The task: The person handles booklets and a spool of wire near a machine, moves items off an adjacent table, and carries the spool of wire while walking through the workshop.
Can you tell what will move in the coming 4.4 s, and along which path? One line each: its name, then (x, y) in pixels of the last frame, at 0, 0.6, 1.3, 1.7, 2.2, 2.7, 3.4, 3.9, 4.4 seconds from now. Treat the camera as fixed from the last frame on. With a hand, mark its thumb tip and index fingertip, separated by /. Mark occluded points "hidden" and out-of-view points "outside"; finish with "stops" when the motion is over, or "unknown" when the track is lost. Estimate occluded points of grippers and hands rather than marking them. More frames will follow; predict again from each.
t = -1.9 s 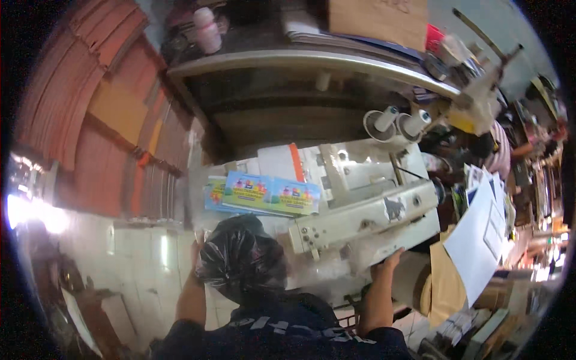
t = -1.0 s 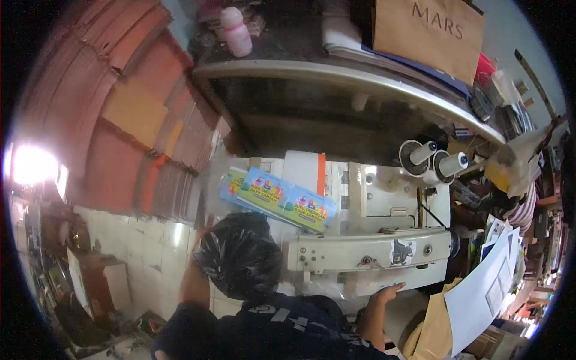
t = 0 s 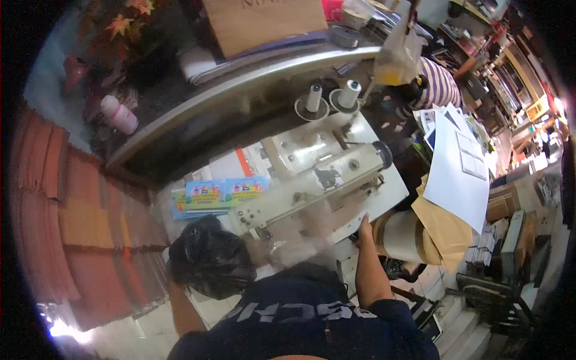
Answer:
white sewing machine table: (288, 198) (288, 195) (288, 195) (282, 199) (292, 195) (295, 191) (290, 200) (277, 210) (272, 235)
left hand: (174, 258)/(180, 259) (242, 312)/(242, 310) (268, 279)/(267, 279) (239, 286)/(242, 279) (235, 285)/(238, 279) (238, 289)/(241, 286) (242, 282)/(246, 281) stops
right hand: (367, 211)/(357, 220) (359, 265)/(348, 260) (403, 285)/(401, 281) (389, 159)/(392, 155) (371, 138)/(373, 153) (372, 133)/(375, 148) (372, 131)/(371, 143) (351, 137)/(354, 137) (301, 179)/(299, 171)

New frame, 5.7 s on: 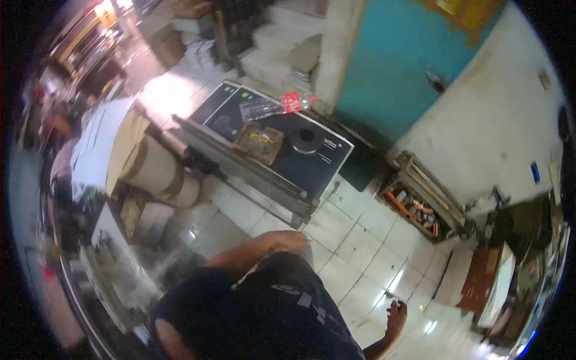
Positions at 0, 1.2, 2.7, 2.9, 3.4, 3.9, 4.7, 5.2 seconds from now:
small black-topped table: (268, 151) (268, 151) (262, 141) (266, 143) (271, 147) (270, 157) (268, 180) (253, 198)
clear plastic bottle with red label: (275, 106) (277, 116) (225, 112) stops
left hand: (311, 245)/(308, 243) (342, 226)/(338, 228) (347, 189)/(341, 185) (350, 192)/(342, 188) (338, 204)/(331, 201) (337, 223)/(335, 218) (330, 255)/(329, 249) (330, 261)/(328, 257)
right hand: (392, 304)/(397, 303) (317, 111)/(310, 98) (205, 104)/(205, 101) (204, 111)/(205, 113) (203, 112)/(211, 112) (202, 123)/(205, 125) (200, 143)/(200, 145) (182, 169)/(183, 171)

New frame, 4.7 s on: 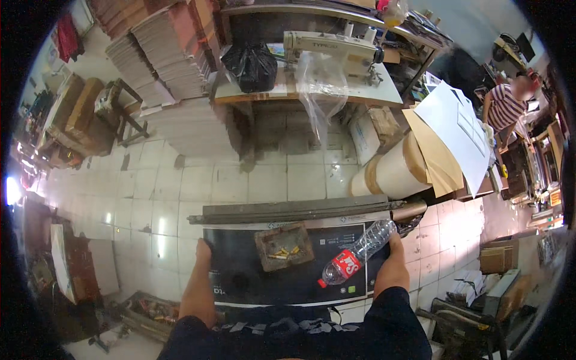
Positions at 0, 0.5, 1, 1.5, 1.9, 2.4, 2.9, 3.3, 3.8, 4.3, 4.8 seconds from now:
small black-topped table: (297, 258) (295, 234) (294, 217) (295, 204) (292, 193) (297, 183) (294, 187) (299, 174) (303, 165) (306, 163) (314, 145)
black spool of wire: (241, 279) (241, 279) (241, 279) (241, 279) (241, 279) (241, 279) (241, 279) (241, 279) (241, 279) (241, 279) (258, 155)
left hand: (200, 238)/(206, 243) (195, 233)/(201, 235) (201, 200)/(207, 207) (204, 188)/(208, 195) (202, 190)/(209, 193) (210, 169)/(221, 174) (203, 165)/(209, 173) (209, 147)/(213, 157) (214, 142)/(220, 152) (216, 138)/(216, 149) (265, 176)/(255, 155)
right hand: (388, 228)/(388, 227) (379, 194)/(378, 193) (387, 191)/(384, 195) (382, 183)/(381, 184) (369, 171)/(369, 171) (380, 166)/(380, 170) (378, 167)/(377, 165) (383, 157)/(382, 159) (388, 144)/(384, 151) (389, 142)/(392, 146) (394, 166)/(404, 166)

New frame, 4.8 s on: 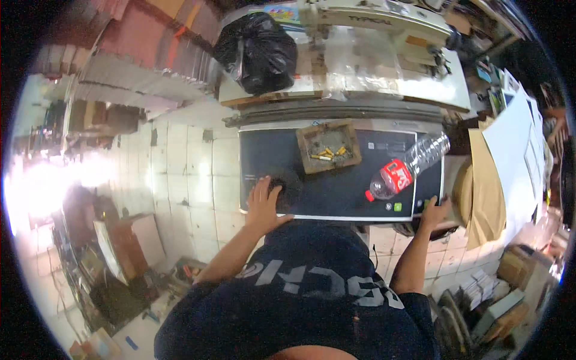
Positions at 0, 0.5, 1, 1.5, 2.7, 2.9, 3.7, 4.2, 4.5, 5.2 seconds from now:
black spool of wire: (282, 188) (283, 160) (315, 205) (424, 244) (496, 244) (501, 242) (526, 231) (535, 226) (542, 218) (551, 222)
left hand: (290, 214)/(279, 189) (283, 199)/(279, 177) (346, 275)/(345, 255) (449, 305)/(457, 289) (529, 285)/(530, 277) (538, 272)/(535, 266) (557, 242)/(553, 243) unknown
right hand: (437, 197)/(448, 196) (406, 271)/(410, 269) (377, 320)/(377, 320) (422, 309)/(421, 301) (530, 287)/(533, 285) (538, 276)/(541, 273) unknown

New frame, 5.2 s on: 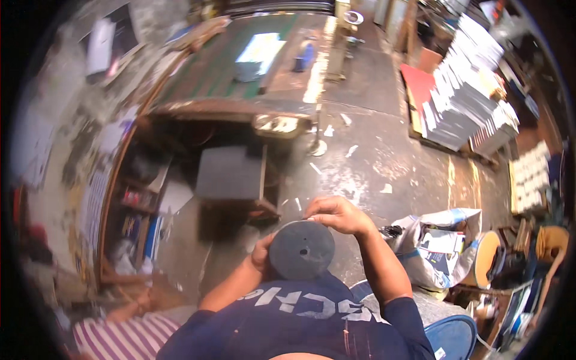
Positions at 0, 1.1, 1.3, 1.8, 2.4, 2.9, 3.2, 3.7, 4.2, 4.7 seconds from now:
black spool of wire: (301, 249) (502, 135) (521, 153) (539, 180) (554, 188) (558, 204) (558, 210) (560, 216) (559, 225) hidden
left hand: (275, 232)/(301, 229) (500, 130)/(500, 140) (522, 156)/(520, 164) (538, 173)/(536, 180) (557, 186)/(557, 188) (559, 198)/(557, 202) (559, 205)/(557, 208) (561, 217)/(560, 215) (560, 226)/(559, 223) unknown
right hand: (312, 221)/(308, 219) (513, 140)/(513, 137) (531, 160)/(531, 158) (543, 183)/(542, 182) (553, 191)/(553, 190) (555, 226)/(554, 226) (555, 234)/(554, 234) (544, 260)/(542, 261) unknown

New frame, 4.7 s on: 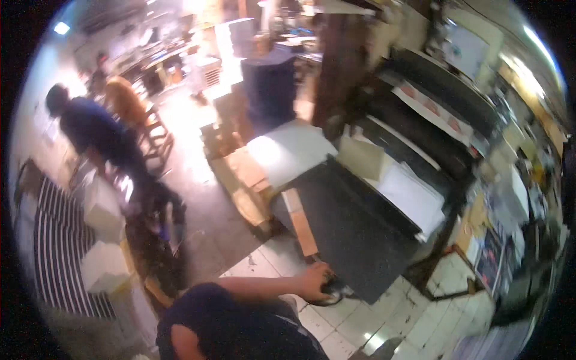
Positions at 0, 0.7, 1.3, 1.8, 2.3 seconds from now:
left hand: (330, 297)/(326, 282) (377, 304)/(370, 289) (465, 301)/(459, 292) unknown

